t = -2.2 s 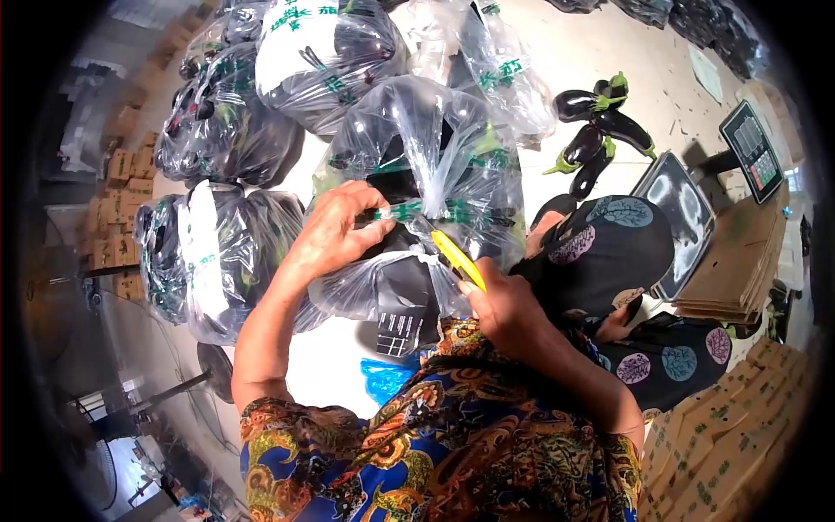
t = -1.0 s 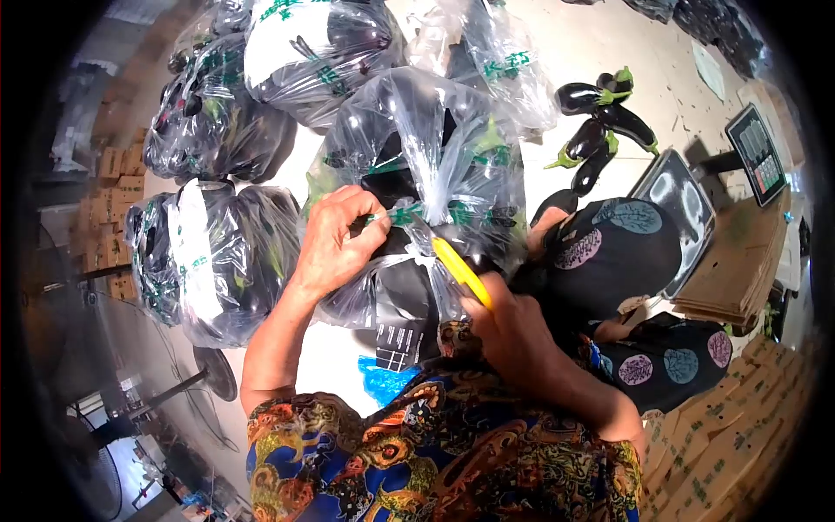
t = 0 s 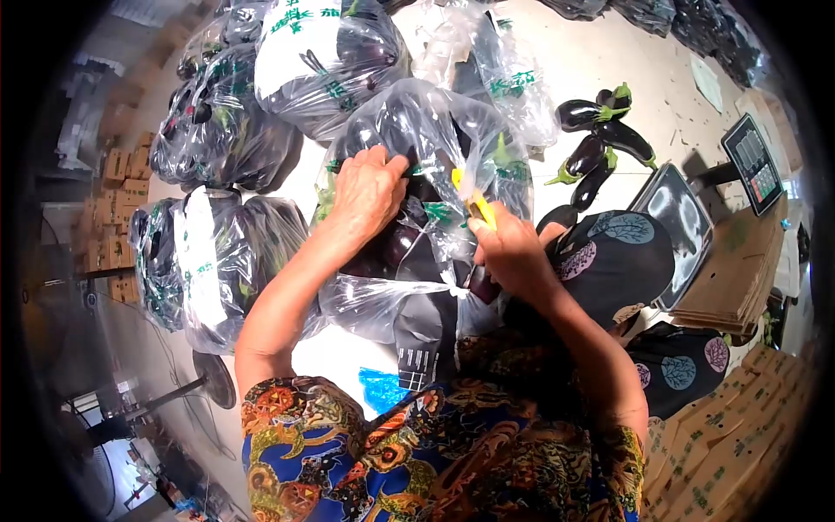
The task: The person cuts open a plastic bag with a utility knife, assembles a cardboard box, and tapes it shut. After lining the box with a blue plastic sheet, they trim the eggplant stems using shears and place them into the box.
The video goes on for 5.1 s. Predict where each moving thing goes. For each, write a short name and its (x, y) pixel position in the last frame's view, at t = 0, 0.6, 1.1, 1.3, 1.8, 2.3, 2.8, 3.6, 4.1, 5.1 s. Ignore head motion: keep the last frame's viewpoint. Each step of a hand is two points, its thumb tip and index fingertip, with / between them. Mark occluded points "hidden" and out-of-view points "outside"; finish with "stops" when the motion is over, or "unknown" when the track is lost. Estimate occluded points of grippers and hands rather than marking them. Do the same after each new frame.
yellow utility knife: (476, 201) (436, 210) (423, 201) (434, 231) (705, 128) hidden hidden hidden (606, 223) hidden
clear plastic bag of eggplants: (424, 209) (423, 210) (429, 216) (426, 221) (418, 208) (458, 198) stops
black paper sheet: (425, 320) (425, 320) (425, 320) (425, 320) (425, 320) (458, 260) (545, 102) outside (508, 33) (527, 100)
crumpled empty clear plastic bag: (489, 72) (489, 72) (489, 72) (489, 72) (489, 72) (489, 72) (489, 72) (489, 72) (525, 100) (526, 146)
left hand: (397, 183)/(400, 168) (389, 192)/(384, 183) (382, 187)/(379, 183) (336, 182)/(332, 183) (271, 99)/(261, 70) (444, 242)/(430, 206) (451, 113)/(431, 102) outside (482, 36)/(479, 27) (509, 96)/(504, 79)
right hand: (474, 233)/(475, 230) (441, 233)/(448, 224) (428, 236)/(438, 226) (438, 267)/(454, 259) (680, 148)/(668, 149) (618, 261)/(609, 263) (595, 265)/(594, 263) (541, 123)/(570, 115) (571, 140)/(566, 141) (560, 169)/(555, 173)

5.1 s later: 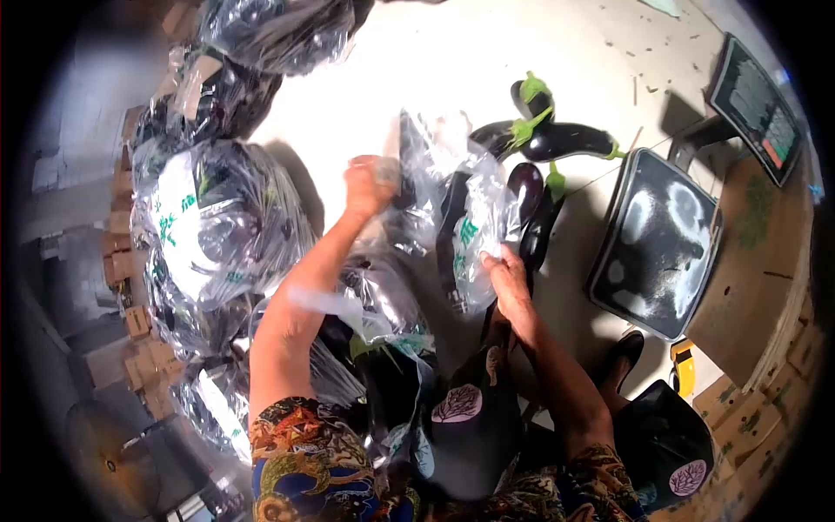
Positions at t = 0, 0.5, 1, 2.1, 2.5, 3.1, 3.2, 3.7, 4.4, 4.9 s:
clear plastic bag of eggplants: (372, 365) (372, 365) (372, 365) (372, 365) (372, 365) (372, 365) (372, 365) (372, 365) (349, 373) (369, 362)
crumpled empty clear plastic bag: (450, 209) (459, 207) (446, 212) (455, 191) (613, 258) hidden hidden hidden hidden hidden
left hand: (390, 183)/(376, 163) (396, 202)/(385, 186) (383, 194)/(377, 188) (416, 185)/(422, 159) (548, 309)/(555, 287) unknown
right hand: (480, 252)/(483, 248) (483, 269)/(515, 264) (472, 282)/(474, 281) (481, 243)/(477, 242) (580, 316)/(582, 316) (660, 404)/(651, 394) (653, 395)/(643, 381) (612, 395)/(615, 373) (386, 363)/(418, 363) (486, 400)/(504, 413)

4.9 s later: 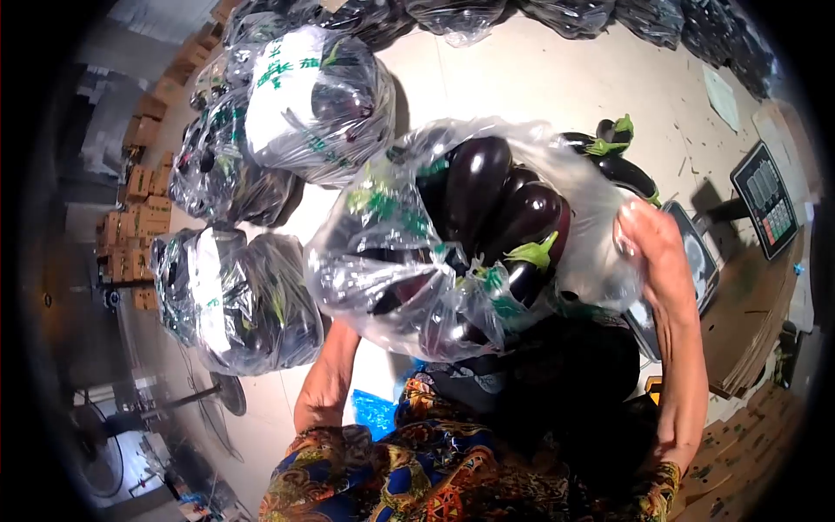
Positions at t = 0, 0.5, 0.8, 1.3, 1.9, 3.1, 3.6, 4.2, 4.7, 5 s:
clear plastic bag of eggplants: (463, 235) (485, 151) (477, 156) (481, 145) (497, 88) (530, 88) stops
left hand: (340, 256)/(358, 250) (353, 184)/(372, 179) (387, 184)/(409, 179) (385, 164)/(405, 161) (430, 150)/(452, 154) (533, 266)/(529, 270) (758, 342)/(750, 309) (751, 378)/(748, 350) (746, 364)/(745, 334) (742, 364)/(740, 340)
right hand: (626, 211)/(623, 239) (637, 126)/(627, 146) (599, 97)/(589, 119) (593, 200)/(600, 185) (580, 139)/(567, 131) (743, 408)/(746, 399) (708, 385)/(751, 378) (728, 397)/(758, 387) (728, 399)/(751, 395) (726, 397)/(728, 403)

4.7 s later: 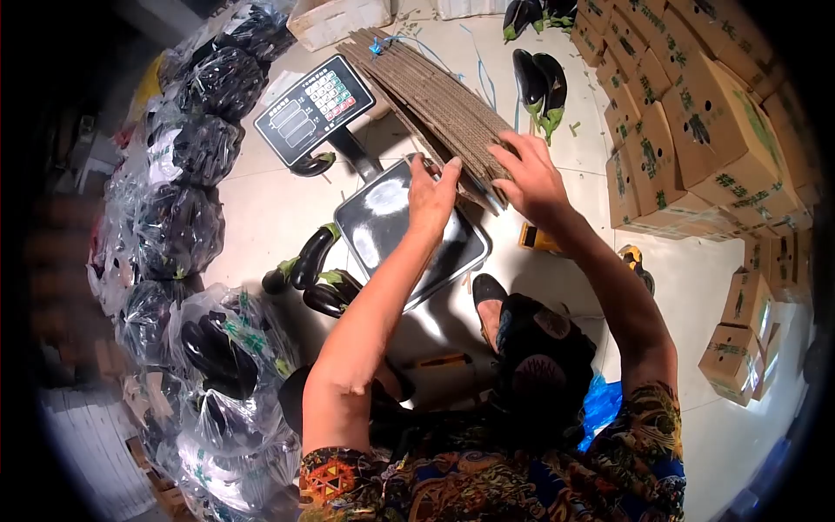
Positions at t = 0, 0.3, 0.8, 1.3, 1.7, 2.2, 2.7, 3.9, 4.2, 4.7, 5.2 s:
brown cardboard box: (424, 128) (419, 134) (421, 161) (354, 284) (333, 343) (368, 277) (393, 257) (392, 256) (390, 249) (401, 251) (403, 249)
stack of flattened cardboard boxes: (444, 107) (444, 107) (444, 107) (444, 107) (444, 107) (444, 107) (437, 113) (449, 92) (478, 84) (446, 100) (398, 87)
left hand: (455, 162)/(431, 155) (453, 170)/(438, 164) (468, 222)/(446, 214) (296, 434)/(289, 403) (208, 443)/(201, 426) (238, 285)/(239, 280) (270, 232)/(268, 219) (272, 211)/(275, 197) (273, 202)/(278, 187) (286, 204)/(291, 189) (292, 196)/(297, 184)
right hand: (504, 182)/(495, 145) (503, 187)/(510, 181) (496, 209)/(500, 182) (456, 235)/(416, 169) (373, 262)/(344, 253) (460, 339)/(471, 320) (472, 188)/(475, 185) (474, 124)/(495, 72) (514, 100)/(533, 58) (495, 133)/(500, 83) (403, 95)/(413, 52)

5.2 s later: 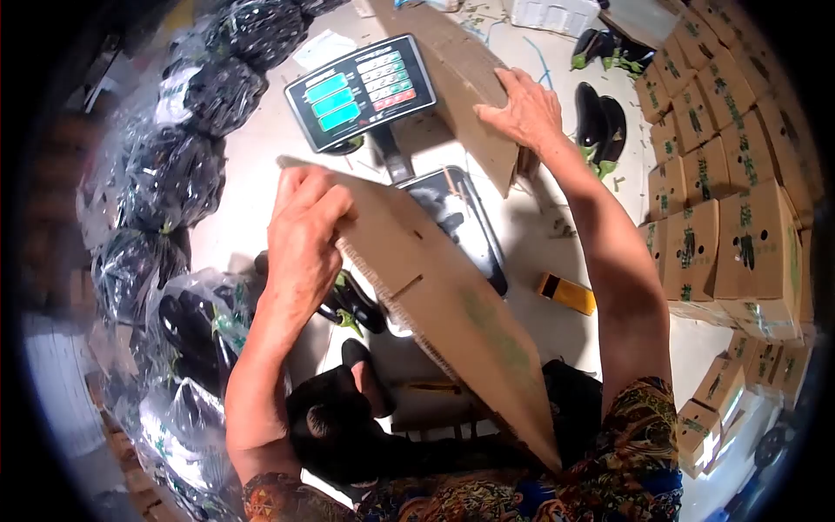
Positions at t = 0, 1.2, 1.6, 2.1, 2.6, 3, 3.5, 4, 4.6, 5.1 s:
yellow utility knife: (431, 385) (428, 389) (488, 348) (539, 355) (545, 333) stops
brown cardboard box: (437, 294) (468, 359) (469, 327) (479, 310) (452, 329) (382, 357) (357, 298) (372, 299) (365, 334) (390, 339)
stack of flattened cardboard boxes: (463, 91) hidden hidden hidden (487, 105) stops
digital platform scale: (446, 219) (446, 219) (446, 219) (446, 219) (446, 219) (446, 219) (424, 232) (416, 251) (421, 207) (421, 207)
left hand: (329, 223)/(343, 213) (441, 381)/(444, 372) (481, 352)/(488, 340) (532, 352)/(542, 338) (492, 425)/(498, 404) (276, 263)/(284, 243) (293, 236)/(266, 189) (327, 215)/(310, 185) (279, 197)/(264, 167) (252, 278)/(246, 272)
right hand: (480, 112)/(504, 65) (450, 324)/(438, 289) (466, 311)/(472, 302) (460, 297)/(468, 277) (439, 310)/(432, 285) (364, 393)/(363, 336) (486, 258)/(498, 242) (455, 311)/(462, 291) (335, 357)/(352, 299) (440, 280)/(465, 274)

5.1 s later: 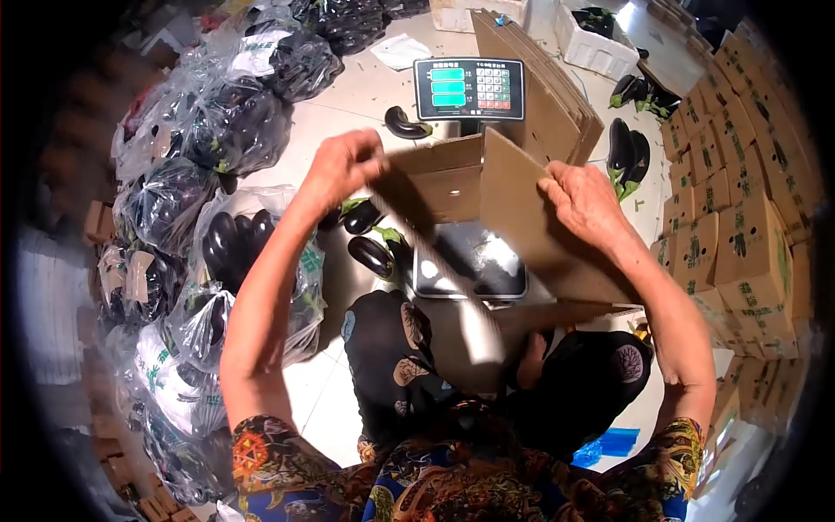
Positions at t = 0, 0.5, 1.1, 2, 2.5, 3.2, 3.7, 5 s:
brown cardboard box: (496, 228) (513, 263) (510, 249) (502, 251) (505, 260) (507, 263) (511, 259) (492, 248)
yellow tape dispenser with tape roll: (647, 322) (647, 322) (647, 322) (647, 322) (647, 322) (647, 322) (649, 241) (592, 223)
left hand: (382, 169)/(375, 164) (465, 257)/(448, 256) (401, 208)/(437, 225) (433, 167)/(438, 165) (454, 171)/(455, 173) (462, 170)/(460, 175) (453, 173)/(454, 172) (470, 202)/(475, 187)
right hand: (545, 180)/(556, 186) (510, 176)/(513, 169) (481, 259)/(463, 216) (520, 288)/(521, 224) (654, 251)/(651, 253) (583, 296)/(589, 280) (645, 236)/(653, 217) (581, 248)/(582, 202)

